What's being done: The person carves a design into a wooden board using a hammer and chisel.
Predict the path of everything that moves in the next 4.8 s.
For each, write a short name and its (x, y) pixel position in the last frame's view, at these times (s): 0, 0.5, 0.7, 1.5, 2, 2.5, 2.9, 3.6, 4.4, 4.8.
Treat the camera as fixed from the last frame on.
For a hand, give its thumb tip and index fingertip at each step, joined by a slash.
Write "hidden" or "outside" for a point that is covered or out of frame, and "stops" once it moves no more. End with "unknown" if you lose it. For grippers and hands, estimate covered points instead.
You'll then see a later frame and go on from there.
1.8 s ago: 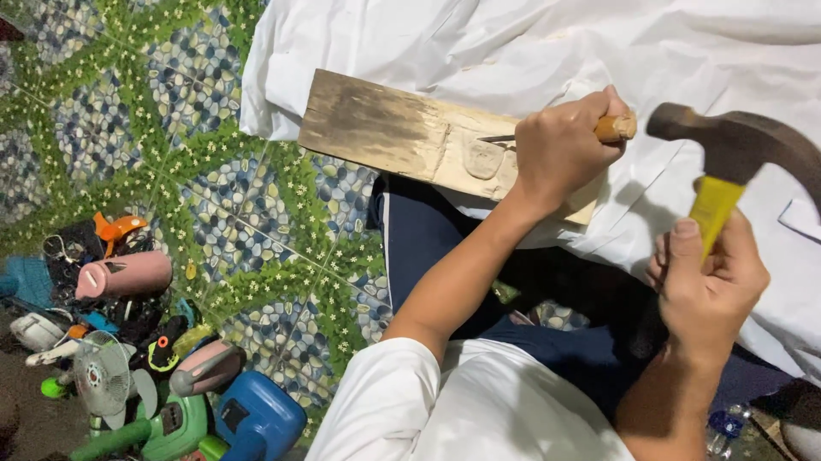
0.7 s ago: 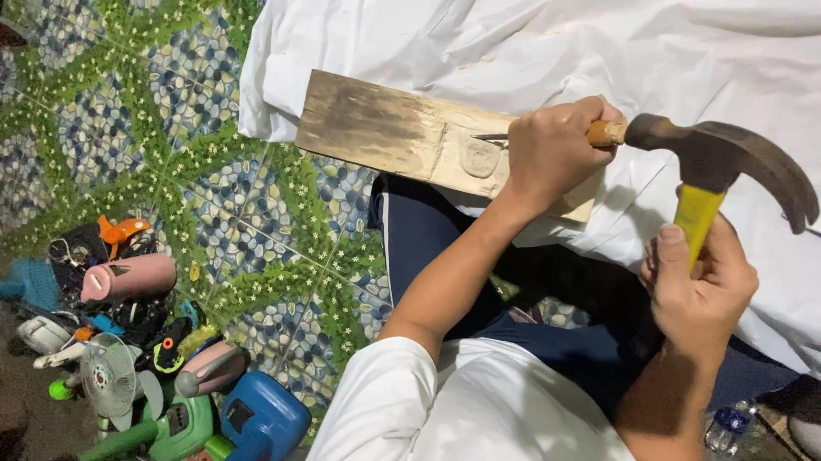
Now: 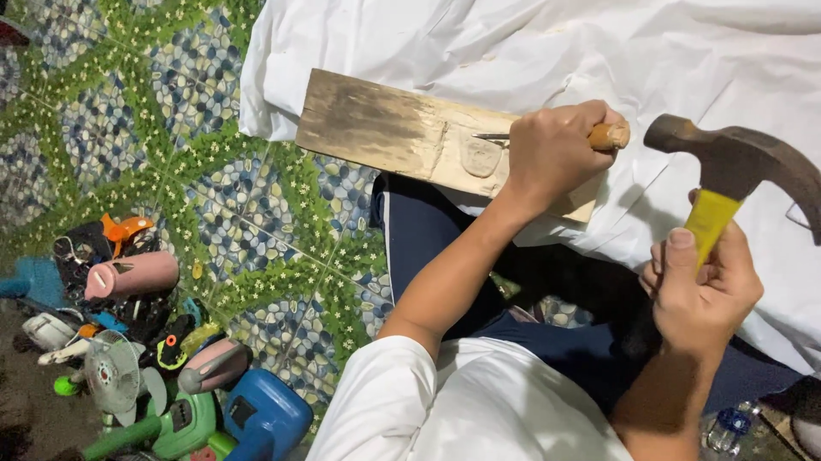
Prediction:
claw hammer with yellow and black handle: (716, 202) (701, 202) (708, 200) (711, 204) (690, 204) (684, 205) (698, 209) (682, 202) (696, 190) (694, 189)
left hand: (595, 138)/(607, 132) (598, 144)/(597, 133) (600, 141)/(597, 130) (597, 153)/(588, 158) (588, 154)/(582, 158) (582, 165)/(573, 169) (588, 160)/(577, 165) (585, 154)/(577, 156) (586, 145)/(584, 141) (590, 138)/(587, 135)
right hand: (681, 227)/(690, 204) (671, 229)/(681, 207) (675, 228)/(681, 215) (676, 228)/(686, 207) (663, 233)/(667, 219) (655, 231)/(657, 226) (664, 233)/(671, 215) (654, 229)/(658, 215) (662, 215)/(669, 197) (661, 214)/(667, 192)

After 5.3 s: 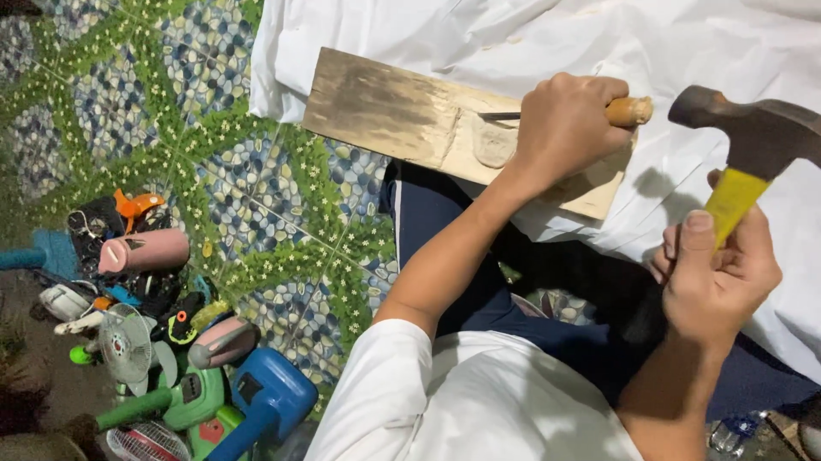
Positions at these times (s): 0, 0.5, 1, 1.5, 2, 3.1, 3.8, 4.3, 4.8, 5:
claw hammer with yellow and black handle: (741, 183) (747, 172) (741, 168) (738, 168) (744, 170) (729, 156) (782, 302) (783, 368) (736, 378) (703, 387)
wood-handled chisel: (570, 114) (568, 111) (567, 109) (566, 111) (565, 107) (554, 102) (631, 236) (645, 257) (618, 307) (592, 357)
left hand: (621, 128)/(622, 105) (623, 121)/(613, 109) (619, 118)/(605, 112) (620, 125)/(610, 117) (606, 119)/(604, 108) (586, 101)/(598, 97) (697, 249)/(716, 242) (726, 270)/(684, 284) (669, 377)/(662, 356) (634, 412)/(631, 398)
right hand: (699, 209)/(712, 182) (707, 197)/(715, 172) (698, 194)/(709, 171) (697, 195)/(705, 178) (704, 194)/(710, 174) (684, 184)/(695, 162) (742, 308)/(755, 347) (743, 374)/(743, 394) (700, 391)/(703, 391) (666, 398)/(680, 386)

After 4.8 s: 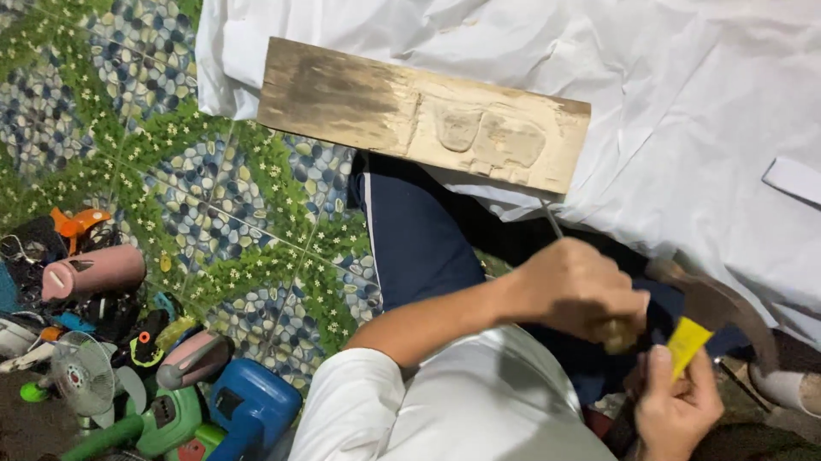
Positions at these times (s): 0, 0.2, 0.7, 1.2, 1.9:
claw hammer with yellow and black handle: (691, 334) (665, 345) (691, 362) (694, 366) (685, 342)
wood-handled chisel: (586, 279) (565, 329) (518, 320) (574, 294) (581, 230)
left hand: (637, 339)/(629, 321) (607, 375)/(603, 363) (555, 307)/(521, 328) (631, 330)/(589, 334) (615, 285)/(593, 265)
right hand: (662, 349)/(664, 350) (633, 360)/(644, 347) (658, 372)/(671, 358) (661, 375)/(668, 369) (652, 353)/(660, 345)

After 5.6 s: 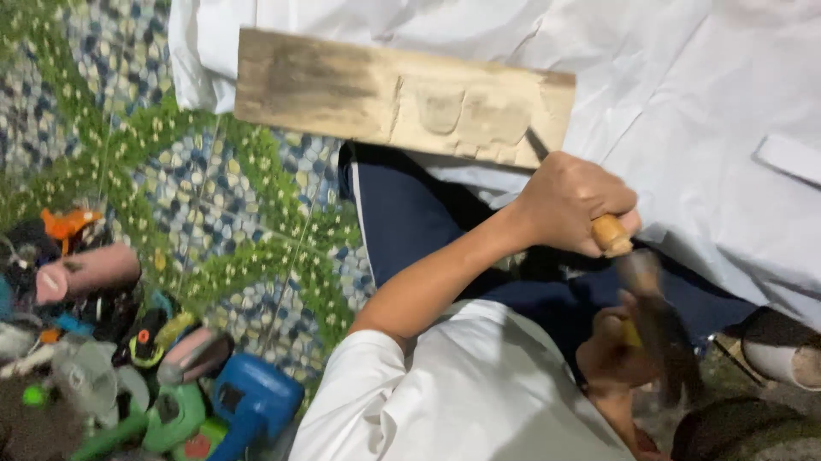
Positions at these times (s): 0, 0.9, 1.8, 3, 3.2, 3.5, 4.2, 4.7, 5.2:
claw hammer with yellow and black handle: (644, 330) (633, 306) (630, 294) (644, 307) (644, 303) (651, 308) (643, 303) (648, 307) (640, 295)
wood-handled chisel: (576, 196) (579, 187) (576, 185) (583, 181) (582, 182) (584, 180) (586, 177) stops
left hand: (623, 226)/(596, 222) (615, 219)/(605, 225) (626, 201)/(591, 215) (626, 202)/(602, 212) (625, 202)/(601, 211) (622, 205)/(613, 217) (628, 201)/(612, 212) (617, 202)/(612, 213) (628, 201)/(608, 208)
right hand: (636, 315)/(634, 322) (607, 298)/(636, 281) (607, 284)/(629, 275) (617, 296)/(619, 287) (618, 294)/(630, 282) (622, 294)/(640, 283) (616, 291)/(632, 283) (621, 295)/(627, 280) (613, 289)/(628, 271)

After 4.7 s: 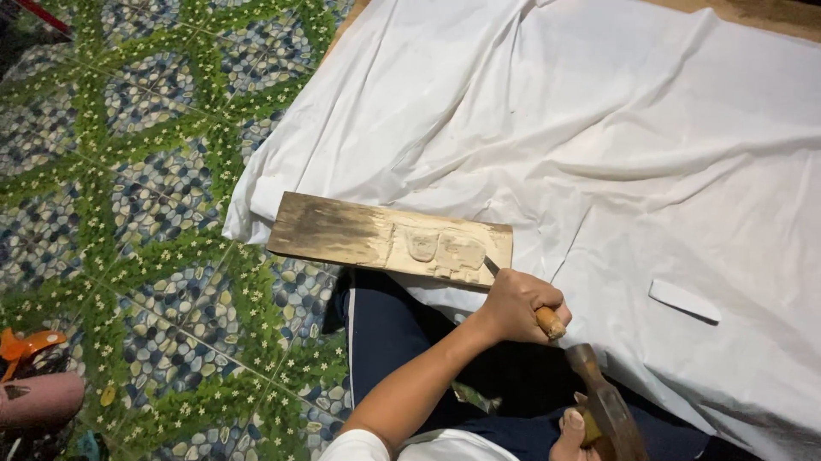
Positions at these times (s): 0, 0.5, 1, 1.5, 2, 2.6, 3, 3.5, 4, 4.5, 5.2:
claw hammer with yellow and black handle: (600, 419) (593, 409) (601, 407) (601, 409) (605, 417) (599, 406) (604, 411) (601, 404) (599, 399) (606, 413) (599, 405)
right hand: (575, 406)/(580, 394) (569, 403)/(579, 387) (577, 405)/(575, 401) (578, 405)/(567, 410) (579, 409)/(570, 407) (577, 403)/(580, 397) (578, 406)/(580, 400) (577, 399)/(574, 399) (578, 398)/(584, 391) (579, 405)/(589, 402) (573, 401)/(591, 392)

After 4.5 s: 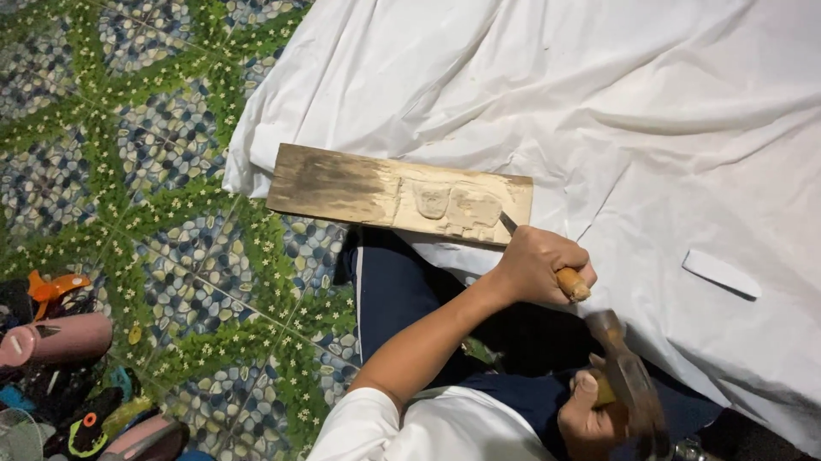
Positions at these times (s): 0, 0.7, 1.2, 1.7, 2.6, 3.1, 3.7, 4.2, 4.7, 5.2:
claw hammer with yellow and black handle: (618, 384) (611, 375) (611, 367) (613, 371) (614, 362) (628, 383) (610, 360) stops
wood-handled chisel: (543, 256) (541, 255) (540, 250) (542, 248) (542, 247) (539, 248) (539, 244) stops
right hand: (590, 375)/(602, 372) (585, 369)/(605, 361) (588, 363)/(584, 364) (586, 364)/(578, 362) (587, 363)/(586, 356) (599, 370)/(606, 363) (587, 361)/(584, 351) (586, 361)/(592, 352) (587, 357)/(583, 348) (585, 357)/(582, 353)

